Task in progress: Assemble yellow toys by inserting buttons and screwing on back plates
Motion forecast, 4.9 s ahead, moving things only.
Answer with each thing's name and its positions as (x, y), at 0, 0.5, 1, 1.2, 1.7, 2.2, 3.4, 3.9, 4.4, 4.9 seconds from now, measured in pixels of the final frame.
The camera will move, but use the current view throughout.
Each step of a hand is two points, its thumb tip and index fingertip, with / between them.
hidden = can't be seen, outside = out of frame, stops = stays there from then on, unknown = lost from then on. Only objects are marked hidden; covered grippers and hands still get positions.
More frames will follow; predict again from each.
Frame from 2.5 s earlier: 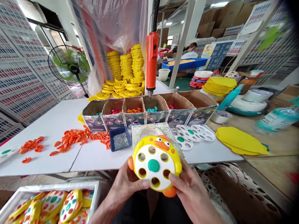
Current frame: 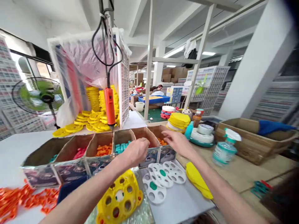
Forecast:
yellow duck toy shell: (120, 198) (120, 198) (120, 198) (120, 198) (120, 198) (120, 198) (120, 198) (120, 198) (113, 198) (116, 195)
red button: hidden hidden hidden hidden hidden (136, 177) (104, 191) (109, 190) (113, 186) (114, 183)
orange button: hidden hidden hidden (164, 129) (154, 141) (136, 164) hidden hidden hidden (124, 180)

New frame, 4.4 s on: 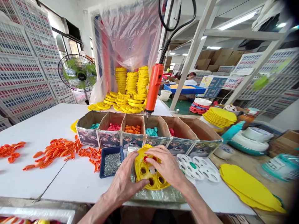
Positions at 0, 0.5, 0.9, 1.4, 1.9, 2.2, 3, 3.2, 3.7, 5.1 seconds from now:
teal button: hidden hidden hidden hidden (153, 128) (163, 130) (149, 163) (144, 166) hidden (143, 168)
orange button: hidden hidden hidden hidden hidden (135, 125) (126, 167) (126, 168) (133, 169) (149, 179)
left hand: (145, 181)/(139, 155) (143, 173)/(139, 151) (135, 153)/(135, 141) (137, 134)/(137, 132) (139, 131)/(139, 129) (138, 125)/(135, 126) (129, 159)/(129, 162) (128, 160)/(128, 164) (134, 161)/(135, 164) (99, 128)/(100, 126)
right hand: (147, 158)/(144, 155) (158, 152)/(154, 150) (168, 140)/(164, 139) (147, 137)/(147, 134) (150, 131)/(150, 129) (161, 133)/(159, 129) (148, 167)/(146, 161) (144, 168)/(143, 162) (134, 178)/(135, 165) (127, 136)/(126, 137)

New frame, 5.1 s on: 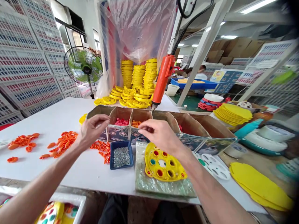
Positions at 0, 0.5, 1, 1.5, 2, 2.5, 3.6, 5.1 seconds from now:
red button: hidden hidden hidden (126, 119) (160, 144) (180, 166) (173, 172) (171, 170)
teal button: hidden hidden hidden (104, 117) (132, 147) (138, 164) (146, 175) (176, 161)
left hand: (111, 122)/(112, 120) (110, 123)/(109, 121) (109, 124)/(109, 122) (110, 114)/(107, 116) (140, 149)/(138, 146) (148, 173)/(145, 164) (157, 187)/(153, 174) (157, 184)/(164, 176)
right hand: (140, 131)/(139, 132) (117, 126)/(118, 123) (115, 126)/(116, 123) (121, 122)/(123, 115) (159, 146)/(157, 145) (178, 171)/(177, 168) (173, 174)/(171, 173) (184, 164)/(176, 159)

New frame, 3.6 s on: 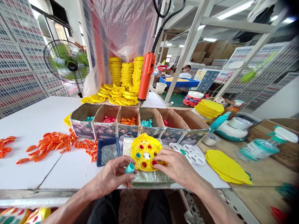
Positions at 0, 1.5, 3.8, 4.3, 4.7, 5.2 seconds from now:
teal button: (130, 168) (158, 153) (155, 152) stops
red plastic retaining bracket: hidden hidden hidden hidden (228, 188) (151, 177)
red plastic retaining bracket: hidden hidden hidden hidden (253, 216) (170, 198)
left hand: (138, 176)/(136, 166) (139, 175)/(144, 167) unknown
right hand: (154, 164)/(153, 164) (163, 154)/(156, 150) (280, 207)/(291, 212) outside (231, 181)/(228, 187) (154, 178)/(149, 169)

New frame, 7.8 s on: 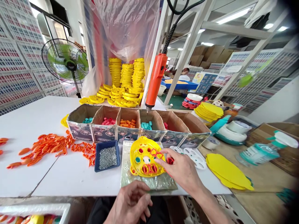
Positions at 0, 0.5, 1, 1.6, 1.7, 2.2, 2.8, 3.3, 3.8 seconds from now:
red plastic retaining bracket: (170, 161) (164, 160) (159, 189) (147, 177) (147, 177) (145, 159) (139, 156) stops
left hand: (152, 194)/(151, 192) (153, 197)/(151, 196) (159, 201)/(158, 200) (145, 181)/(145, 192) (144, 180)/(144, 192) (146, 188)/(148, 186) (147, 191)/(148, 189) stops
right hand: (156, 157)/(160, 154) (154, 156)/(154, 152) (154, 167)/(147, 167) (147, 180)/(144, 172) (148, 183)/(145, 170) (148, 153)/(141, 151) (143, 152)/(137, 150) (143, 157)/(134, 152) (142, 155)/(135, 152)

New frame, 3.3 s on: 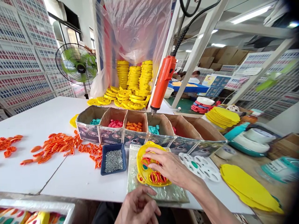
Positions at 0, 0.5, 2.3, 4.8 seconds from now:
yellow back plate: (248, 186) (248, 186) (248, 186) (191, 213)
left hand: (156, 202)/(156, 198) (155, 201)/(155, 199) (150, 193)/(151, 186) (174, 201)/(171, 184)
right hand: (151, 163)/(142, 157) (150, 161)/(142, 157) (274, 217)/(266, 208) outside

